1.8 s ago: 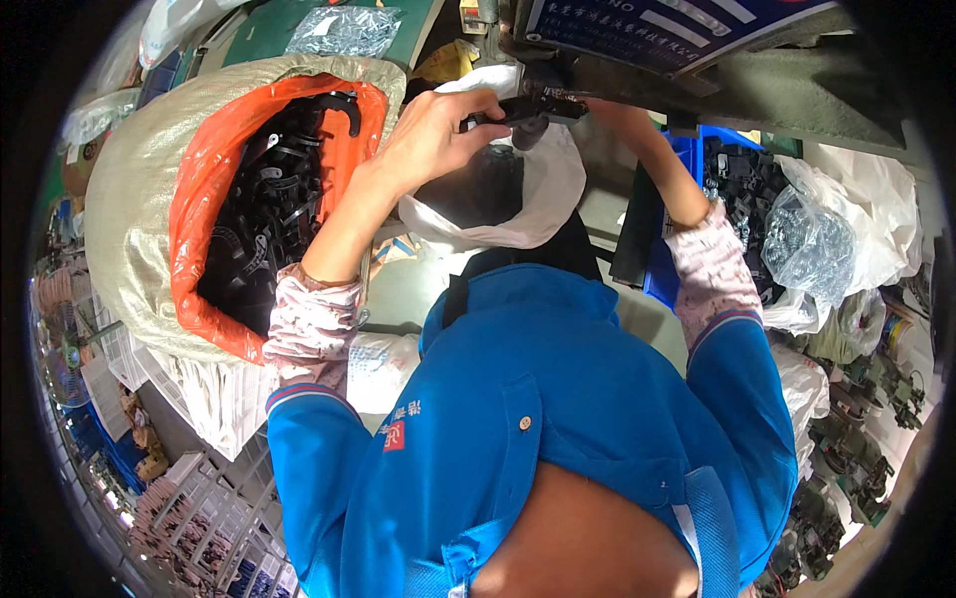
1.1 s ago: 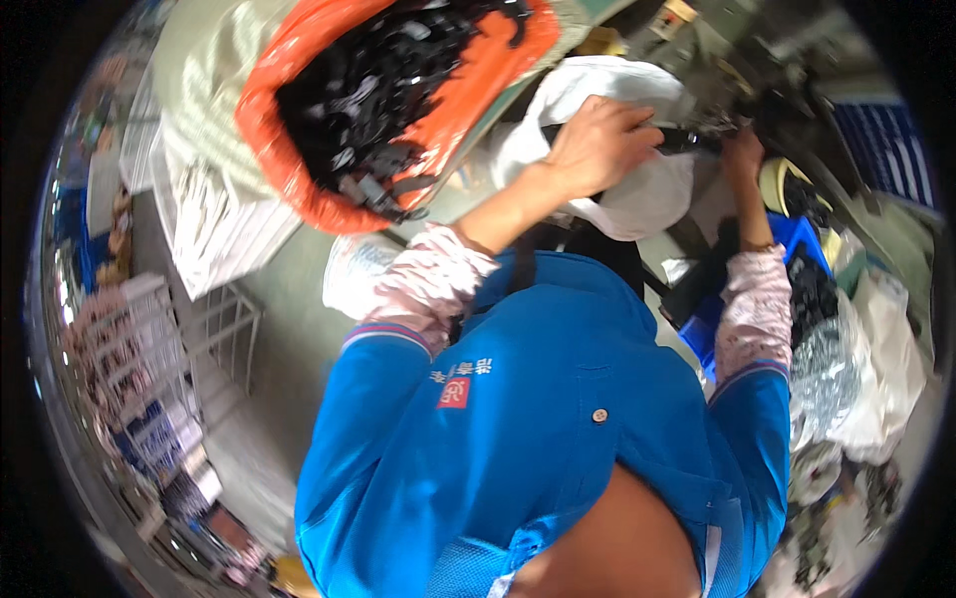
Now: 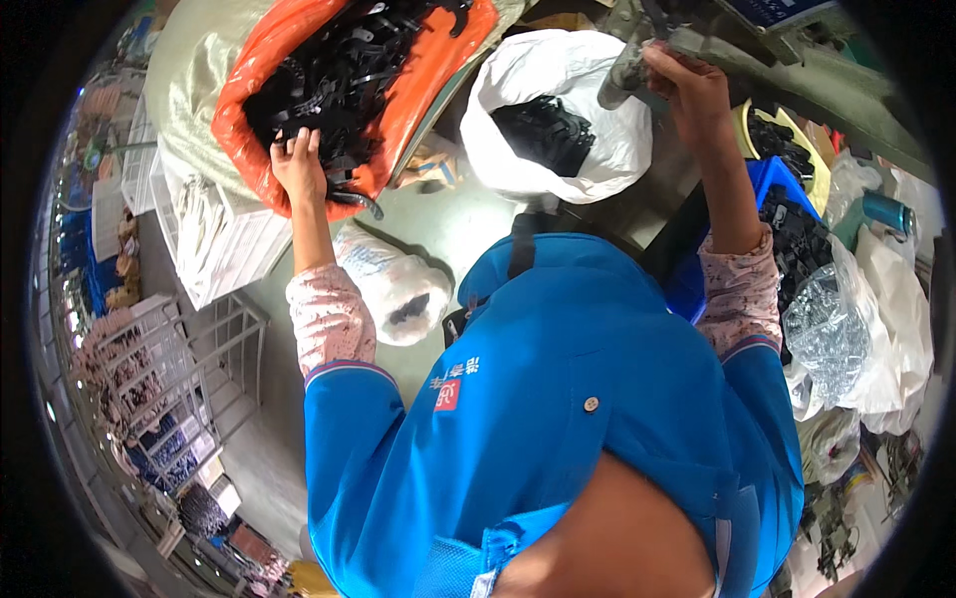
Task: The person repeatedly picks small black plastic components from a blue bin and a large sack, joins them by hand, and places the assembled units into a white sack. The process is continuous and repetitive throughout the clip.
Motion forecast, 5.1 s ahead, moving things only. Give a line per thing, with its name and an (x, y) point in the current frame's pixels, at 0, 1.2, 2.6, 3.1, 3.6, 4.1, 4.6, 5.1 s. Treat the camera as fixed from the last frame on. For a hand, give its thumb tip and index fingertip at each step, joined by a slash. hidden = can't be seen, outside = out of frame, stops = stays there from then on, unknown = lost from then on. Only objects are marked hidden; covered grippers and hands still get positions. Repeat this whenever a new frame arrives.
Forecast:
curved black plastic lever: hidden (464, 414) (470, 408) (463, 382) (364, 304) (461, 197) (582, 192) (657, 244)
curved black plastic lever: hidden hidden hidden (429, 310) (408, 100) (400, 93) stops
left hand: (301, 137)/(286, 136) (473, 402)/(468, 401) (474, 406)/(466, 403) (465, 383)/(457, 371) (378, 303)/(375, 299) (480, 215)/(478, 214) (601, 214)/(597, 209) (708, 229)/(708, 225)
right hand: (647, 56)/(643, 52) (505, 304)/(500, 303) (468, 325)/(460, 323) (460, 292)/(457, 280) (426, 107)/(430, 88) (677, 250)/(679, 242) (765, 185)/(775, 186) (704, 271)/(714, 254)

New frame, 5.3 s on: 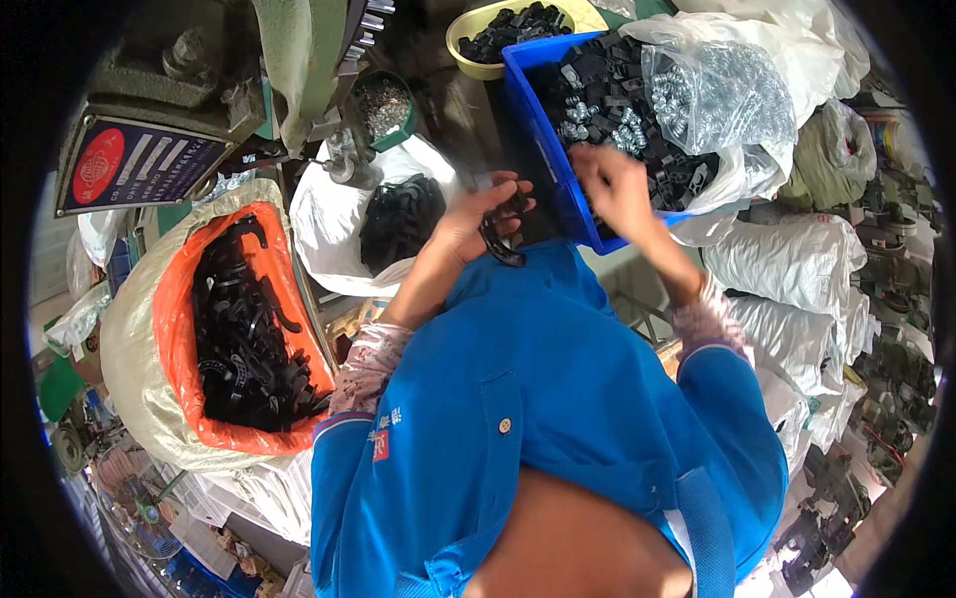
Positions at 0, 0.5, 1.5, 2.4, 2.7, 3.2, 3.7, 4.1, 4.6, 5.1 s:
curved black plastic lever: (496, 236) (514, 151) (546, 152) (410, 202) (366, 234) (358, 237) (390, 257) (418, 261) (433, 259) (432, 199)
small black plastic block: (512, 205) (531, 188) (569, 154) (428, 190) (380, 209) (398, 189) (412, 160) (410, 150) (427, 176) (442, 165)
small silver metal clip: hidden (596, 130) (590, 134) (428, 186) (381, 205) (387, 199) (403, 170) (409, 164) hidden hidden
left hand: (510, 186)/(513, 178) (545, 154)/(540, 145) (576, 129)/(577, 137) (450, 195)/(427, 179) (404, 205)/(369, 197) (381, 216)/(374, 216) (366, 224)/(378, 212) (414, 223)/(415, 200) (434, 210)/(430, 191) (456, 182)/(438, 191)
right hand: (576, 175)/(573, 154) (603, 126)/(593, 123) (601, 140)/(598, 124) (443, 181)/(427, 174) (405, 187)/(371, 182) (416, 183)/(400, 176) (426, 147)/(409, 145) (421, 127)/(406, 131) (433, 154)/(423, 154) (463, 165)/(451, 162)

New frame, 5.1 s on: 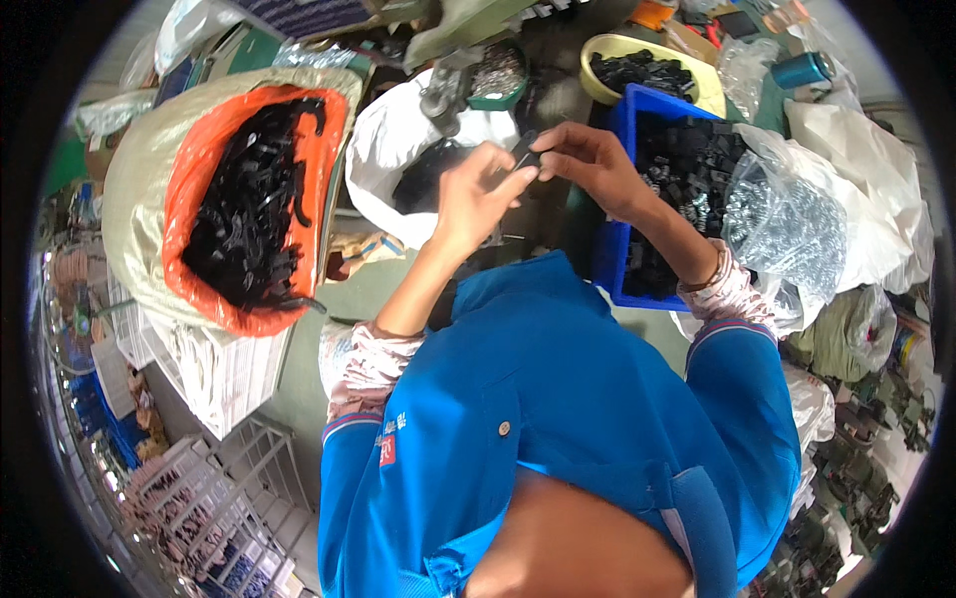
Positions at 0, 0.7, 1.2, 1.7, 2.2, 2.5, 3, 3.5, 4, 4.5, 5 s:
curved black plastic lever: (499, 176) (503, 198) (494, 143) (444, 156) (399, 119) (404, 105) (400, 109) (403, 110) hidden hidden hidden
small black plastic block: (526, 152) (516, 179) (514, 130) (463, 137) (425, 98) (431, 89) (432, 90) (424, 103) hidden hidden hidden
black plastic clamp piece: hidden (642, 76) (583, 98) (508, 121) (460, 100) (465, 86) (457, 84) (450, 89) hidden hidden hidden
left hand: (529, 174)/(508, 172) (518, 186)/(502, 204) (510, 159)/(485, 170) (461, 167)/(436, 170) (415, 126)/(397, 121) (417, 109)/(417, 76) (418, 119)/(395, 110) (415, 119)/(391, 110) (414, 179)/(393, 138) (444, 272)/(443, 258) (463, 291)/(464, 279)
right hand: (546, 163)/(535, 154) (657, 85)/(649, 80) (597, 102)/(583, 84) (497, 134)/(487, 114) (448, 117)/(442, 91) (455, 101)/(455, 79) (461, 93)/(460, 80) (507, 80)/(509, 66) (504, 74)/(502, 60) (493, 71)/(492, 63) (416, 80)/(423, 81)

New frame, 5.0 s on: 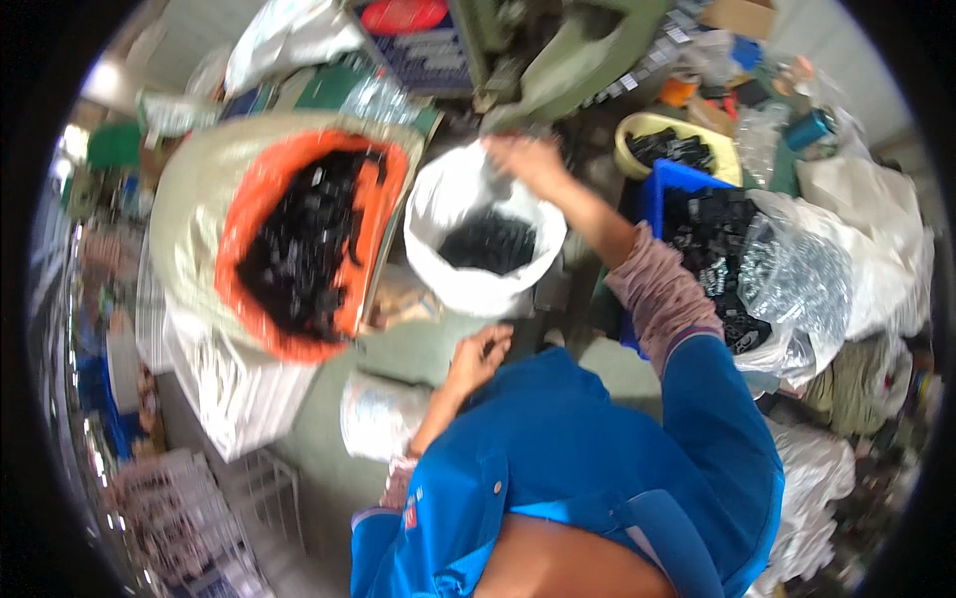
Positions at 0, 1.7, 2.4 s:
left hand: (505, 343)/(507, 332) (408, 434)/(409, 435) (404, 425)/(407, 426)
right hand: (485, 144)/(489, 146) (431, 105)/(433, 82) (435, 84)/(435, 88)

